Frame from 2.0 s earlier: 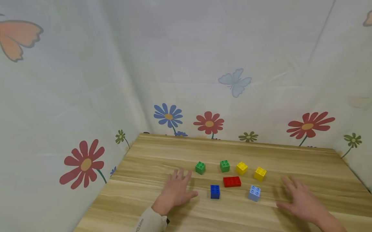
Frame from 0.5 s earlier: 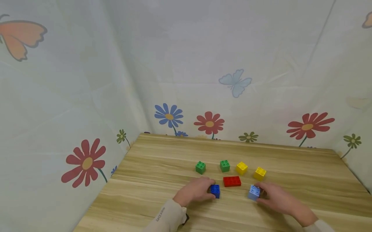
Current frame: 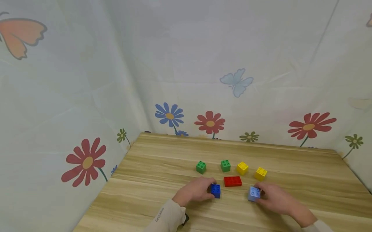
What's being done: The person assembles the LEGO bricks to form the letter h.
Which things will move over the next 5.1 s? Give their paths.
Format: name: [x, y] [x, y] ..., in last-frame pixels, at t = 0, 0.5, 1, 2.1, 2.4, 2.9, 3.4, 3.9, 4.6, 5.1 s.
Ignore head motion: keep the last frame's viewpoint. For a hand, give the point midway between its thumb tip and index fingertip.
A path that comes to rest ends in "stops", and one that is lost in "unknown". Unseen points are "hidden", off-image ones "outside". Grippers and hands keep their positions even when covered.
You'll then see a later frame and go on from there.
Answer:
light blue square brick: [255, 193] [246, 190] [234, 189] [219, 187] [218, 186] stops
right hand: [248, 193] [239, 190] [228, 188] [214, 185] [212, 184] stops

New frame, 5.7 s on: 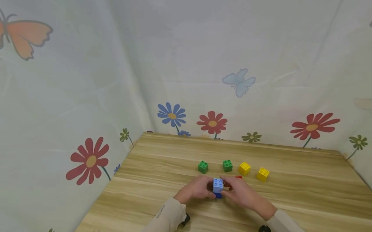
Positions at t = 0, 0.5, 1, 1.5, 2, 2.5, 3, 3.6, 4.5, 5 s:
dark blue square brick: [219, 195] [218, 196] [204, 189] [193, 181] [190, 173] [189, 165] [190, 162] stops
light blue square brick: [218, 185] [217, 185] [202, 179] [192, 171] [188, 164] [186, 158] [189, 154] stops
left hand: [212, 190] [211, 189] [199, 183] [189, 175] [185, 168] [183, 161] [183, 158] [184, 167] [195, 165] [198, 164]
right hand: [215, 182] [217, 183] [232, 179] [243, 178] [251, 177] [251, 177] [252, 178] [259, 178] [261, 172] [257, 171]

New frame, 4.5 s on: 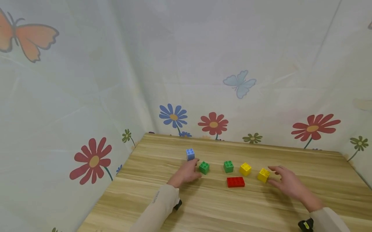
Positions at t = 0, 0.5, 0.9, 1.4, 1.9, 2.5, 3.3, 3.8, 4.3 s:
green square brick: [204, 168] [204, 168] [204, 168] [206, 169] [208, 169] [209, 170] [211, 171] stops
yellow square brick: [263, 175] [263, 174] [264, 175] [264, 174] [264, 174] [263, 175] [248, 171] [237, 168] [226, 165]
left hand: [197, 166] [199, 165] [200, 165] [202, 166] [203, 167] [205, 168] stops
right hand: [261, 172] [257, 172] [257, 172] [257, 172] [257, 173] [256, 173] [241, 169] [231, 166] [221, 164]

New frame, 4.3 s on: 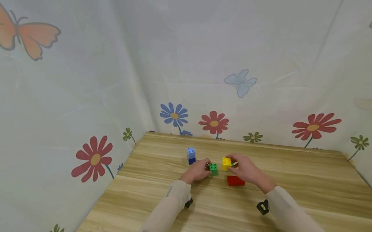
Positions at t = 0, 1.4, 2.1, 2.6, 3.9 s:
yellow square brick: [227, 164] [215, 164] stops
right hand: [221, 162] [210, 163] stops

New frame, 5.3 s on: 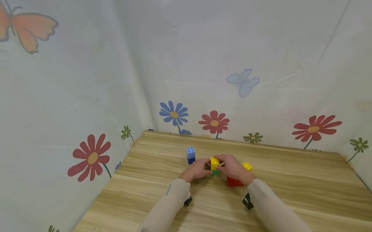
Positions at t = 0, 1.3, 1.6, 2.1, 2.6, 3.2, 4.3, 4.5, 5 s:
dark blue square brick: [191, 160] [191, 160] [191, 160] [191, 160] [191, 160] [193, 161] [195, 170] [196, 173] [203, 182]
light blue square brick: [191, 152] [191, 152] [191, 152] [191, 152] [191, 152] [191, 153] [194, 160] [195, 163] [202, 171]
left hand: [208, 168] [195, 169] [189, 166] [182, 160] [184, 155] [187, 152] [190, 162] [191, 164] [198, 172]
right hand: [210, 161] [230, 174] [233, 176] [229, 178] [228, 179] [227, 179] [230, 180] [231, 180] [232, 183]

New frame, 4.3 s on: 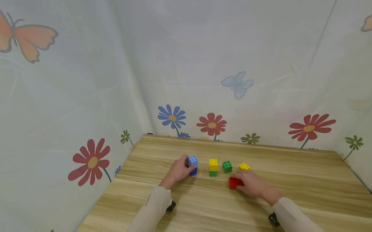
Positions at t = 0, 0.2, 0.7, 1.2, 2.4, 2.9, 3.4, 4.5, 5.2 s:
dark blue square brick: [194, 171] [194, 174] [201, 183] [207, 187] [217, 194] [220, 197] stops
light blue square brick: [192, 162] [193, 165] [200, 172] [206, 176] [216, 183] [219, 188] [222, 193] stops
red long brick: [235, 182] [237, 183] [238, 184] [236, 183] [230, 182] [228, 184] stops
left hand: [189, 163] [190, 166] [197, 173] [202, 177] [213, 185] [216, 187] stops
right hand: [228, 180] [229, 181] [230, 183] [228, 183] [221, 181] [219, 182] stops

